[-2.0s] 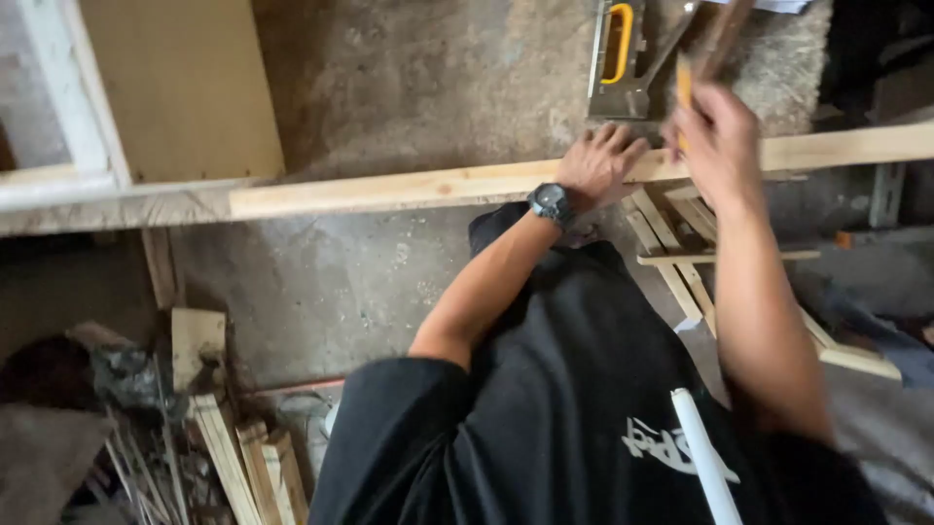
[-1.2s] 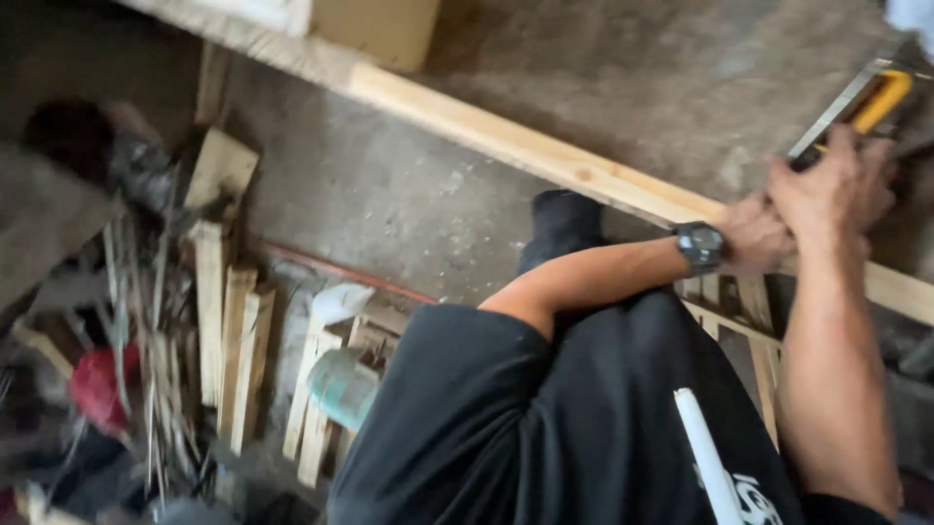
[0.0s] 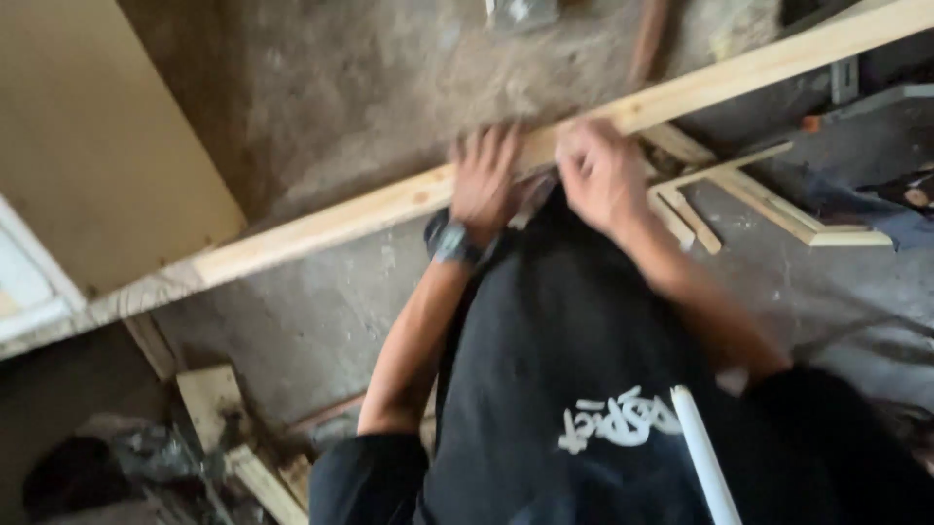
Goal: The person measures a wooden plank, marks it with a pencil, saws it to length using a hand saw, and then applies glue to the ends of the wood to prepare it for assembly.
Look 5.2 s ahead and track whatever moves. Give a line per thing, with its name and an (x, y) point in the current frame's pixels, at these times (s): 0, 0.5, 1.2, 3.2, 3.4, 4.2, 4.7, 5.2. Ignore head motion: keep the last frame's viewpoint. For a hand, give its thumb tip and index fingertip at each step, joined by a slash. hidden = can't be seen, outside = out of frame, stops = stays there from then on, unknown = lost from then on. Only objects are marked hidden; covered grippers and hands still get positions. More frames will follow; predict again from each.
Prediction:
wooden cabinet frame with plywood sides: (95, 160) (95, 160) outside hidden hidden hidden outside outside
white cigarette: (703, 455) (703, 455) (703, 455) (703, 455) (703, 455) (597, 341) (511, 301) (512, 301)
left hand: (545, 178)/(522, 121) (205, 336)/(181, 341) outside outside outside (625, 441)/(636, 426) (541, 374)/(546, 357) (546, 380)/(553, 360)
right hand: (560, 149)/(565, 146) (517, 208)/(516, 204) (78, 310)/(28, 254) (512, 393)/(514, 389) (528, 391)/(519, 388) (597, 451)/(589, 445) (596, 421)/(591, 414) (579, 414)/(575, 409)

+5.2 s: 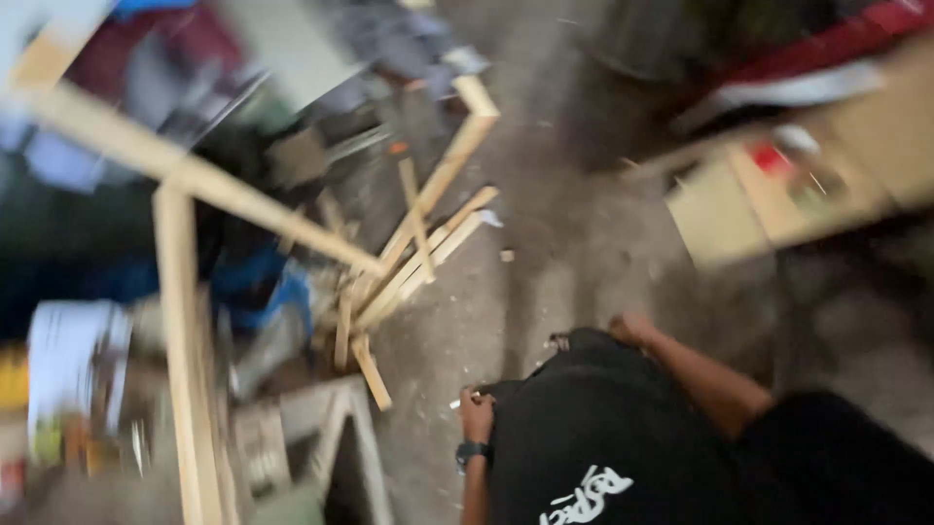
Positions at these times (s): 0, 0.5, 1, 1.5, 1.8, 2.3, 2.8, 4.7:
long wooden plank: (185, 365) (185, 365) (185, 365) (185, 365) (185, 365) (185, 365) (185, 365) (181, 417)
white cigarette: (460, 403) (460, 399) (460, 401) (460, 402) (432, 385) outside hidden (657, 146)
left hand: (494, 394)/(479, 381) (485, 396)/(477, 386) (483, 397)/(477, 389) (485, 392)/(476, 386) (466, 373)/(451, 366) outside unknown
right hand: (607, 336)/(609, 336) (599, 345)/(599, 346) (602, 341)/(603, 343) (604, 342)/(605, 343) (595, 334)/(599, 331) (509, 344)/(524, 350) (266, 375)/(276, 380) unknown

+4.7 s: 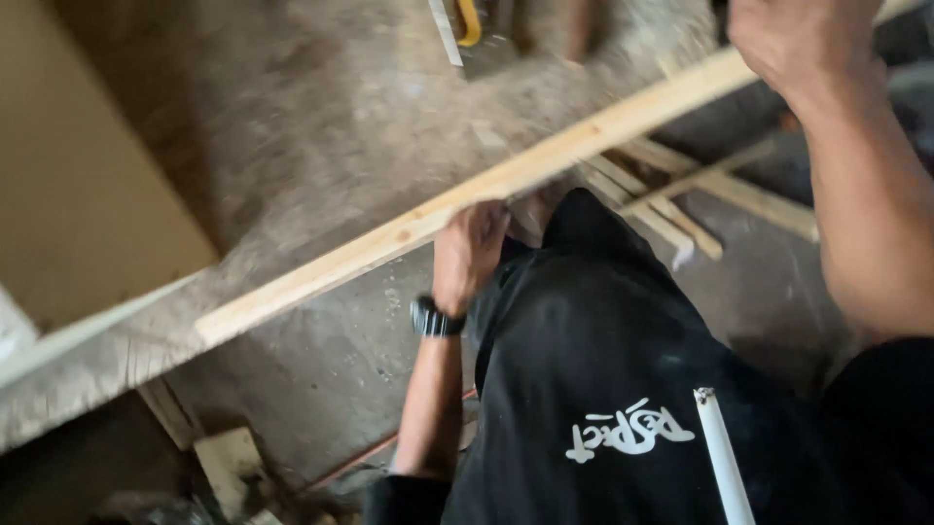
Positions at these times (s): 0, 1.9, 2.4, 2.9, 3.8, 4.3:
long wooden plank: (533, 165) hidden (510, 144) (544, 149) (551, 147) (572, 141)

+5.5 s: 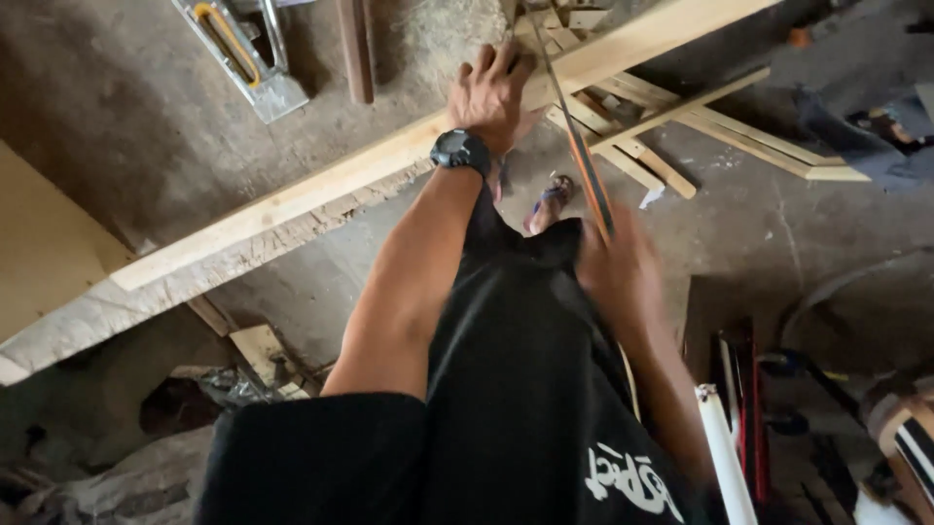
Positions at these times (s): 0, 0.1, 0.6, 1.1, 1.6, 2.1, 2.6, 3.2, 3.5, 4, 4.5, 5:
hand saw with orange handle: (574, 139) (558, 97) (556, 91) (586, 179) (577, 151) (600, 224) (597, 231) (594, 211) (551, 88) (546, 83) (546, 87) (593, 224)
left hand: (545, 105)/(534, 60) (538, 114)/(534, 70) (543, 107)/(530, 66) (507, 91)/(530, 65) (513, 91)/(530, 65) (534, 105)/(531, 55) (519, 105)/(527, 60) (517, 102)/(533, 62) (530, 110)/(528, 67) (516, 109)/(528, 66) (524, 114)/(528, 71) (509, 87)/(522, 60)
right hand: (590, 226)/(597, 219) (570, 174)/(588, 178) (568, 175)/(582, 171) (604, 274)/(608, 249) (593, 240)/(603, 230) (623, 329)/(633, 290) (621, 334)/(626, 302) (603, 297)/(614, 270) (555, 162)/(572, 127) (559, 157)/(565, 126) (563, 163)/(570, 149) (616, 342)/(626, 305)

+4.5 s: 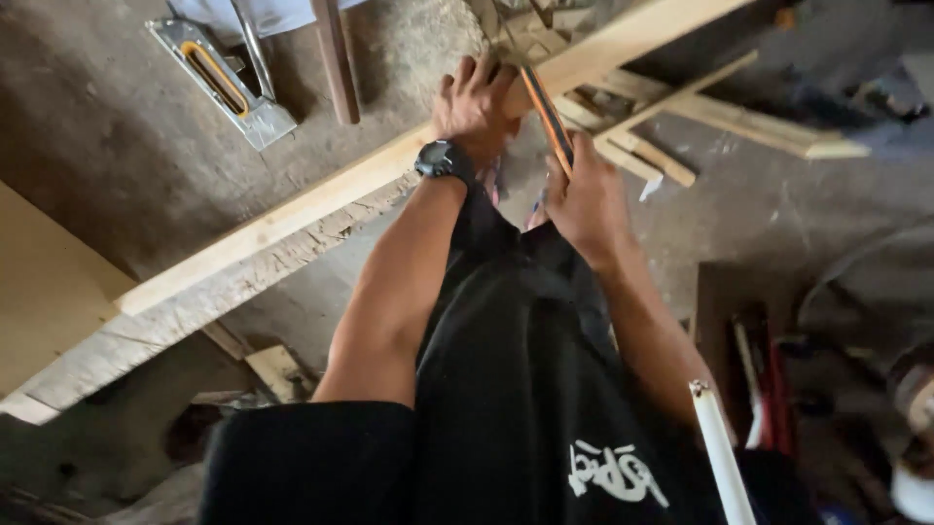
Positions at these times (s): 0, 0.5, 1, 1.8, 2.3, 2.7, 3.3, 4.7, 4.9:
hand saw with orange handle: (533, 88) (591, 220) (584, 218) (530, 82) (534, 90) (554, 135) (530, 85) (529, 81) (590, 221)
left hand: (513, 115)/(514, 72) (496, 90)/(508, 62) (521, 118)/(515, 71) (511, 110)/(511, 71) (514, 115)/(513, 74) (497, 108)/(516, 65) (518, 116)/(510, 78) (512, 114)/(502, 49) (510, 106)/(504, 58)
right hand: (555, 161)/(561, 147) (623, 337)/(630, 299) (610, 313)/(617, 289) (544, 157)/(556, 136) (555, 167)/(566, 152) (574, 217)/(572, 198) (550, 160)/(564, 157) (550, 153)/(560, 141) (621, 322)/(624, 285)

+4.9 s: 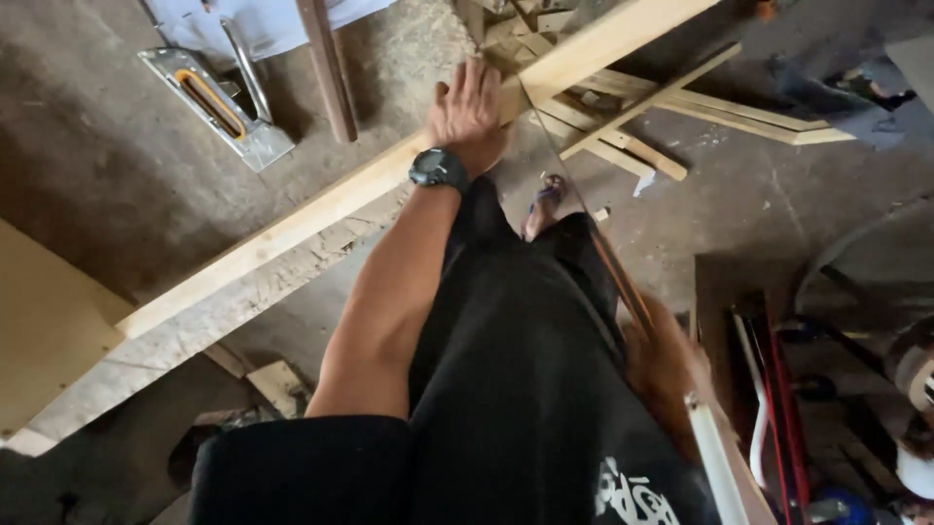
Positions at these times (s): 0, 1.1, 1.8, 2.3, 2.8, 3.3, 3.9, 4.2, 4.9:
long wooden plank: (379, 175) (377, 177) (382, 178) (379, 178) (377, 177) (368, 173) (341, 210) (325, 224) (289, 256)
hand saw with orange handle: (593, 230) (555, 151) (567, 182) (581, 217) (591, 229) (586, 230) (635, 186) (647, 220) (477, 236)
left hand: (506, 122)/(496, 76) (513, 120)/(496, 69) (512, 126)/(501, 75) (515, 122)/(492, 67) (505, 111)/(497, 68) (497, 102)/(492, 77) (513, 104)/(491, 57) unknown
right hand: (631, 328)/(631, 291) (598, 246)/(591, 222) (600, 269)/(598, 255) (616, 296)/(607, 269) (621, 319)/(626, 303) (625, 336)/(632, 311) (647, 251)/(653, 256) (647, 276)/(650, 283) (521, 318)/(532, 291)

